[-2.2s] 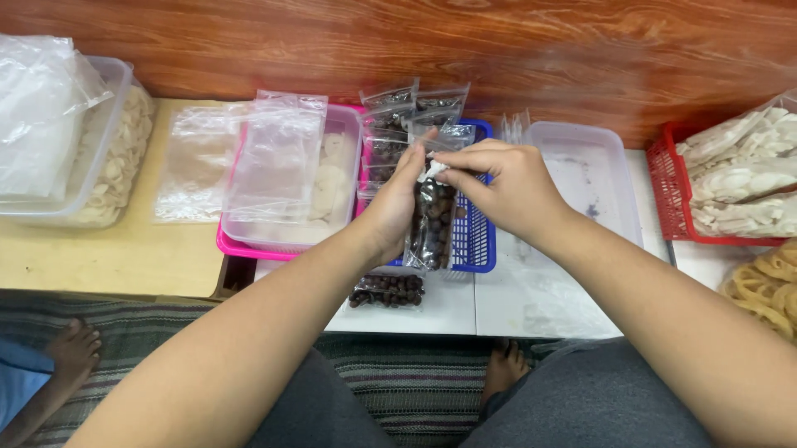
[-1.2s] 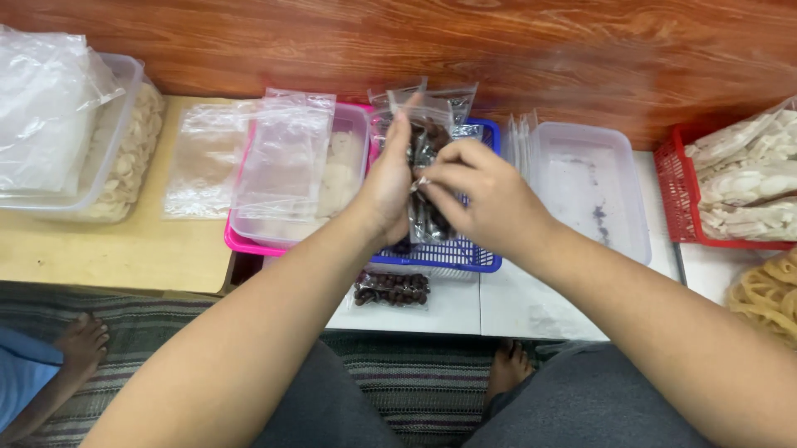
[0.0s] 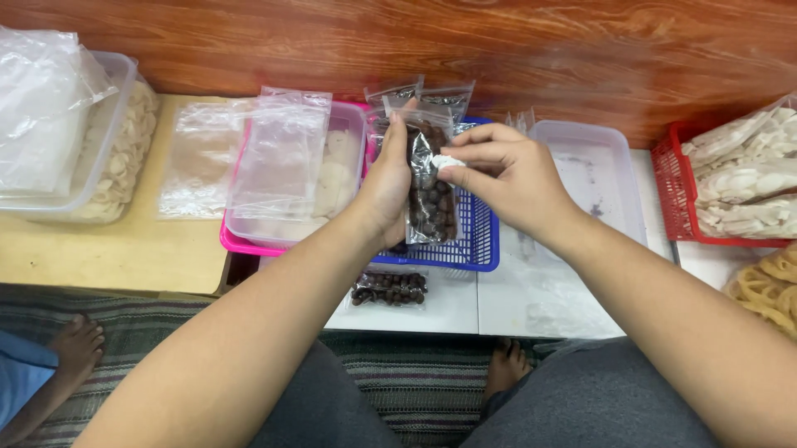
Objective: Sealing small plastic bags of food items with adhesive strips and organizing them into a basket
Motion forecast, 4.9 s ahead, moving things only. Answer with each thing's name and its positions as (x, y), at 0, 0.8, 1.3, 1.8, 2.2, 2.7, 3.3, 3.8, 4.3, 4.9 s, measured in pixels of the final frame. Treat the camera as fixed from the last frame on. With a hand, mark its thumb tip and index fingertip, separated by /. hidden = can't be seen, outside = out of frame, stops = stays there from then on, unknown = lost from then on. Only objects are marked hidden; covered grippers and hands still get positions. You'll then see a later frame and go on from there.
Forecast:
clear zip bag of dark brown balls: (430, 178) (428, 185) (427, 182) (424, 181) (418, 174) (404, 152) (415, 166) (428, 177) (435, 189) (430, 179)
small white crumpled wad: (446, 163) (424, 176) (423, 190) (430, 183) (418, 185) (409, 213) (419, 183) (416, 183) (428, 170) (448, 151)
left hand: (393, 109)/(415, 99) (395, 115)/(418, 105) (388, 117)/(408, 105) (382, 117)/(407, 105) (372, 109)/(392, 111) (361, 95)/(386, 98) (371, 90)/(428, 107) (387, 109)/(407, 106) (401, 117)/(418, 107) (392, 107)/(450, 132)
right hand: (443, 171)/(446, 144) (437, 186)/(419, 177) (432, 190)/(426, 187) (447, 180)/(421, 181) (423, 185)/(410, 178) (411, 212)/(405, 208) (421, 185)/(417, 180) (421, 184)/(415, 179) (431, 174)/(430, 166) (450, 155)/(449, 142)

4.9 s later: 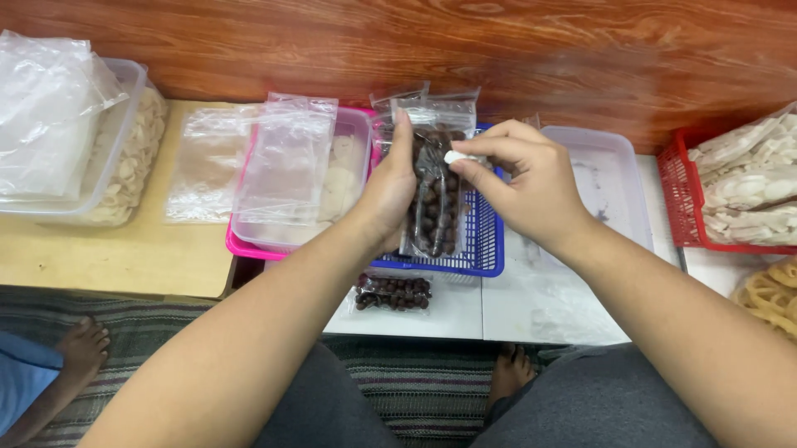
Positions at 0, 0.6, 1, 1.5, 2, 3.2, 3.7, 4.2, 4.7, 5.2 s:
clear zip bag of dark brown balls: (436, 184) (440, 181) (391, 141) (440, 179) (445, 190) (445, 207) (440, 213) (446, 200) (445, 205) (428, 185)
small white crumpled wad: (455, 157) (467, 138) (433, 197) (469, 130) (476, 125) (498, 152) (496, 166) (513, 172) (483, 153) (432, 188)
left hand: (398, 113)/(456, 138) (404, 108)/(458, 133) (324, 85)/(422, 97) (404, 103)/(462, 134) (485, 189)/(472, 138) (482, 211)/(477, 169) (480, 212)/(454, 198) (482, 184)/(471, 171) (476, 172)/(452, 117) (425, 116)/(469, 126)
right hand: (456, 161)/(455, 148) (469, 142)/(468, 126) (436, 203)/(429, 189) (471, 134)/(469, 122) (480, 127)/(475, 116) (498, 137)/(484, 139) (475, 177)/(467, 168) (487, 149)/(495, 176) (491, 141)/(472, 131) (450, 188)/(427, 178)

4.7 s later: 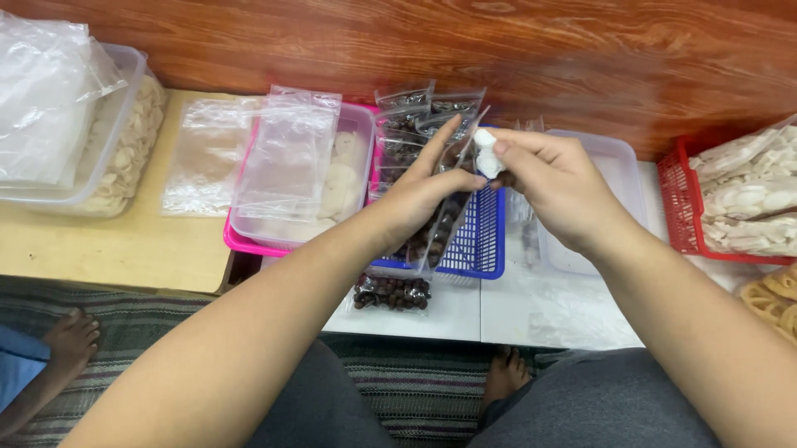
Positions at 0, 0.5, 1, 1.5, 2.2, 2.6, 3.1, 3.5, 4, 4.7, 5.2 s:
clear zip bag of dark brown balls: (446, 205) (430, 184) (411, 154) (416, 148) (443, 158) (480, 153) (469, 193) (455, 195) (447, 204) (449, 201) (449, 197)
small white crumpled wad: (487, 153) (435, 188) (418, 197) (421, 193) (524, 154) (544, 153) (522, 169) (504, 172) (489, 182) (490, 185) (492, 191)
left hand: (479, 173)/(455, 116) (429, 115)/(472, 126) (385, 95)/(438, 135) (387, 91)/(451, 125) (464, 123)/(429, 74) (488, 201)/(466, 88) (426, 176)/(426, 145) (414, 176)/(416, 166) (416, 177)/(417, 166) (418, 181)/(419, 162) (460, 233)/(443, 163)
right hand: (495, 142)/(476, 131) (453, 188)/(430, 177) (433, 201)/(414, 182) (436, 190)/(414, 176) (519, 144)/(509, 148) (490, 141)/(486, 127) (492, 170)/(488, 166) (474, 172)/(471, 167) (460, 182)/(457, 174) (459, 187)/(460, 174) (462, 204)/(473, 175)

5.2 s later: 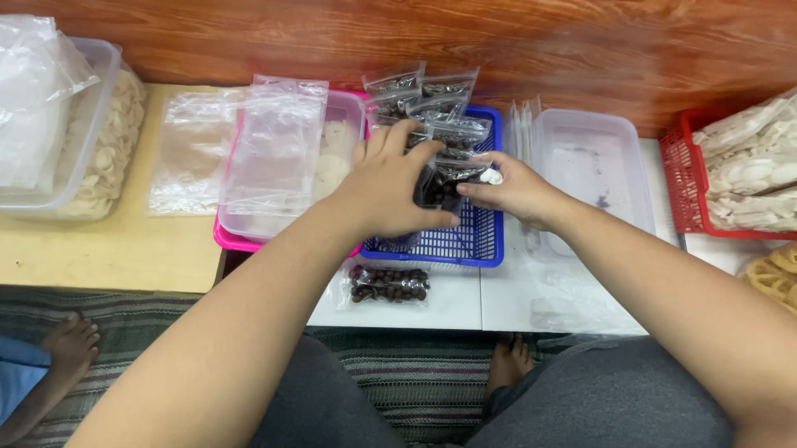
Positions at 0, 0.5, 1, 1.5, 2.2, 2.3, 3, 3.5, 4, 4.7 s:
small white crumpled wad: (491, 177) (501, 187) (501, 218) (398, 301) (392, 290) (403, 275) (439, 202) (441, 198) (446, 120) (375, 158)
clear zip bag of dark brown balls: (386, 284) (386, 284) (386, 284) (368, 286) (353, 303) (363, 288) (397, 204) (400, 191) (375, 190) (376, 216)
left hand: (457, 222)/(437, 149) (401, 199)/(436, 156) (413, 219)/(435, 146) (411, 207)/(396, 198) (318, 309)/(320, 275) (319, 279)/(321, 271) (367, 162)/(360, 162) (413, 146)/(413, 132) (398, 160)/(408, 133) (429, 206)/(425, 159)
right hand: (459, 191)/(470, 161) (467, 209)/(485, 169) (478, 247)/(494, 233) (394, 316)/(369, 265) (378, 330)/(375, 296) (387, 313)/(366, 294) (411, 218)/(412, 221) (417, 221)/(413, 214) (441, 134)/(443, 97) (387, 165)/(376, 160)

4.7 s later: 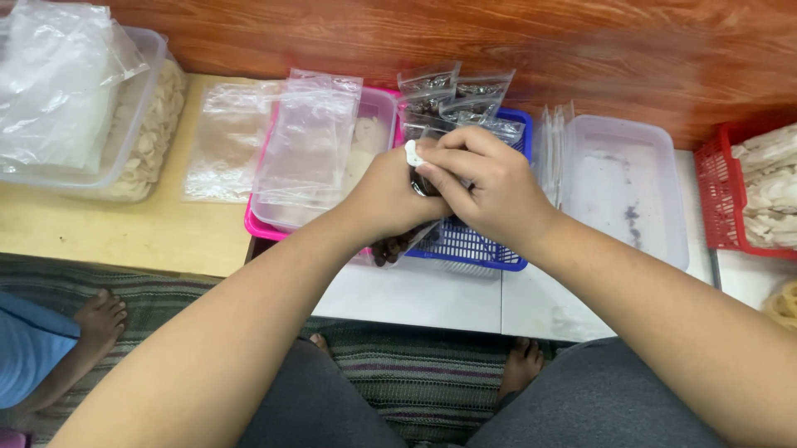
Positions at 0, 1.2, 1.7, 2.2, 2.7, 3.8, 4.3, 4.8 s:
small white crumpled wad: (413, 153) (450, 149) (459, 177) (466, 197) (451, 171) (455, 175) (462, 172) (479, 162)
clear zip bag of dark brown balls: (408, 212) (411, 194) (408, 210) (415, 216) (403, 209) (411, 213) (400, 199) (405, 202)
left hand: (463, 204)/(460, 158) (457, 210)/(460, 173) (446, 207)/(449, 192) (438, 240)/(441, 212) (448, 203)/(445, 195) (457, 210)/(455, 198) (452, 173)/(437, 169) (442, 123)/(452, 130)
right hand: (425, 161)/(415, 155) (459, 152)/(448, 145) (458, 164)/(440, 159) (460, 183)/(441, 186) (446, 171)/(442, 152) (458, 162)/(447, 155) (461, 163)/(446, 153) (450, 170)/(446, 153)

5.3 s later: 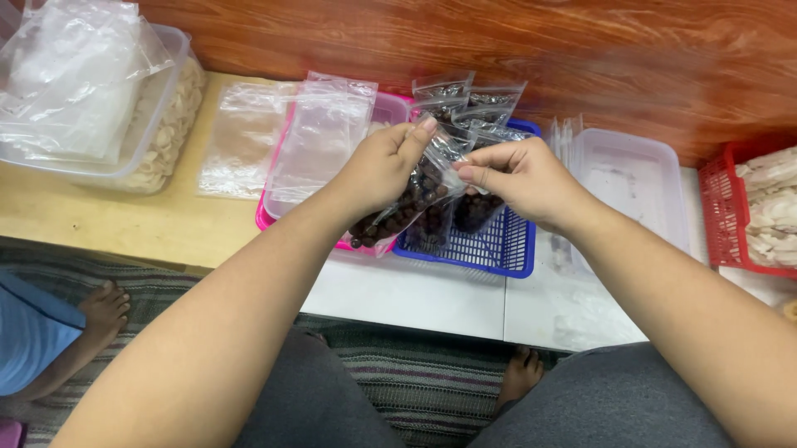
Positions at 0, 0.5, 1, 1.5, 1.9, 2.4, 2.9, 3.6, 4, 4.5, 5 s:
small white crumpled wad: (458, 177) (466, 158) (458, 147) hidden hidden hidden hidden (437, 126) (461, 136) (484, 145) (496, 176)
clear zip bag of dark brown balls: (408, 195) (409, 187) (431, 184) (433, 188) (441, 193) (432, 174) (434, 174) (430, 130) (442, 105) (423, 106) (441, 115)
left hand: (431, 127)/(436, 143) (422, 102)/(429, 128) (413, 96)/(452, 110) (408, 104)/(442, 95) (408, 116)/(437, 108) (404, 104)/(407, 79) (406, 108)/(406, 91) (393, 75)/(398, 93) (453, 93)/(438, 95) (457, 121)/(427, 87) (472, 140)/(446, 103)
right hand: (455, 174)/(452, 162) (457, 177)/(450, 143) (451, 162)/(447, 142) (440, 170)/(424, 155) (431, 154)/(419, 140) (450, 161)/(419, 147) (440, 165)/(413, 147) (423, 175)/(431, 126) (508, 92)/(496, 91) (462, 144)/(459, 138) (482, 160)/(481, 180)

